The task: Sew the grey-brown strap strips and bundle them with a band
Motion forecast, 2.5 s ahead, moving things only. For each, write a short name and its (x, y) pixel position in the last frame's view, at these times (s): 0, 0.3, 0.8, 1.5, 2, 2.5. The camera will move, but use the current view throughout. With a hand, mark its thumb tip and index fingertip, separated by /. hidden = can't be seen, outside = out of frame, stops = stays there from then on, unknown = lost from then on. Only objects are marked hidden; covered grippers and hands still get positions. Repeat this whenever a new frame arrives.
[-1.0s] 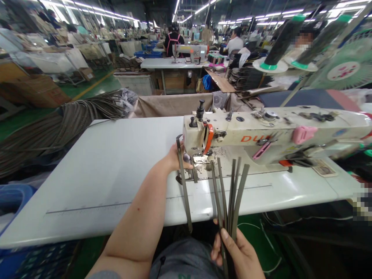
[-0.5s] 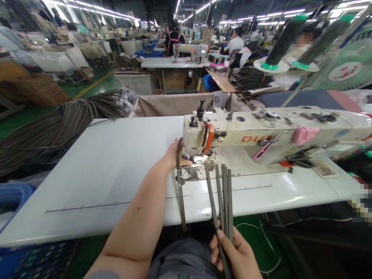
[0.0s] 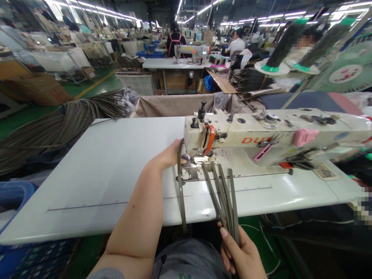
single grey-brown strap strip: (180, 184) (181, 184) (182, 184) (173, 179) (159, 181) (173, 188)
bunch of grey-brown strap strips: (227, 211) (245, 195) (240, 165) (246, 172) stops
left hand: (186, 161)/(190, 145) (177, 146)/(182, 140) (182, 132)/(186, 143) (169, 139)/(168, 135) (168, 149)/(164, 144) (179, 182)/(172, 170)
right hand: (221, 226)/(219, 224) (234, 211)/(233, 209) (243, 177)/(247, 167) (231, 177)/(228, 173) (232, 179)/(228, 178) (230, 179)/(228, 180)

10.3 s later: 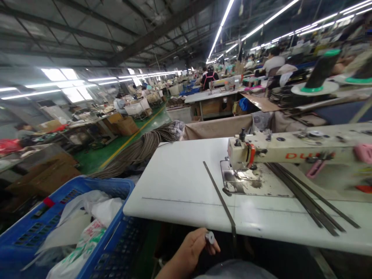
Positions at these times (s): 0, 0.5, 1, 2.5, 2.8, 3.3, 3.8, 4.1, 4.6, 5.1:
round metal bobbin case: (210, 238) (208, 230) (216, 208) (263, 217) (246, 202) (227, 193) (227, 193) (228, 193) (228, 194) (245, 208)
small metal thread bobbin: hidden hidden hidden hidden hidden hidden hidden hidden (283, 174) (268, 229)
left hand: (209, 230)/(219, 250) (207, 225)/(217, 240) (216, 206)/(223, 209) (257, 219)/(261, 209) (247, 208)/(246, 195) (226, 193)/(226, 185) (225, 193)/(227, 186) (226, 193)/(227, 187) (230, 197)/(229, 187) (248, 214)/(245, 201)

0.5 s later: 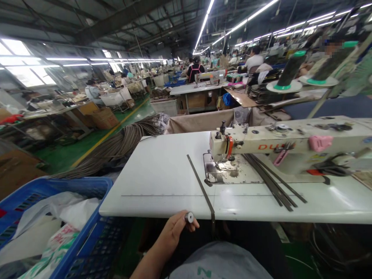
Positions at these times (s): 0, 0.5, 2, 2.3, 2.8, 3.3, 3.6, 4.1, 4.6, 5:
round metal bobbin case: (189, 218) (197, 197) (237, 200) (224, 189) (208, 182) (208, 182) (209, 182) (208, 183) (223, 194) (228, 200)
small metal thread bobbin: hidden hidden hidden hidden hidden hidden hidden (255, 162) (240, 211) (238, 211)
left hand: (188, 213)/(197, 226) (196, 195)/(204, 197) (232, 203)/(236, 193) (225, 194)/(224, 183) (207, 182)/(208, 175) (206, 183)/(209, 176) (207, 182)/(208, 176) (210, 186)/(209, 177) (225, 199)/(223, 188) (227, 203)/(230, 190)

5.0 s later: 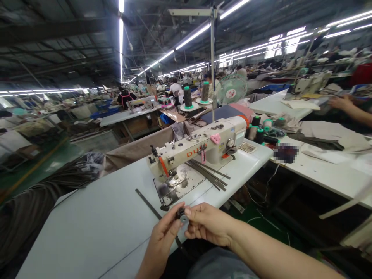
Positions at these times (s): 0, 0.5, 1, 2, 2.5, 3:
round metal bobbin case: (180, 213) (180, 207) (181, 208) (185, 216) (182, 218) (180, 222)
small metal thread bobbin: (184, 221) (183, 212) (182, 209) (185, 217) (182, 219) (180, 222)
left hand: (179, 218)/(180, 202) (182, 211)/(181, 198) (180, 208)/(183, 199) (185, 213)/(189, 209) (180, 215)/(181, 212) (177, 222)/(185, 210)
right hand: (186, 208)/(187, 220) (184, 202)/(187, 220) (182, 209)/(186, 219) (184, 200)/(190, 209) (183, 203)/(192, 211) (182, 202)/(192, 213)

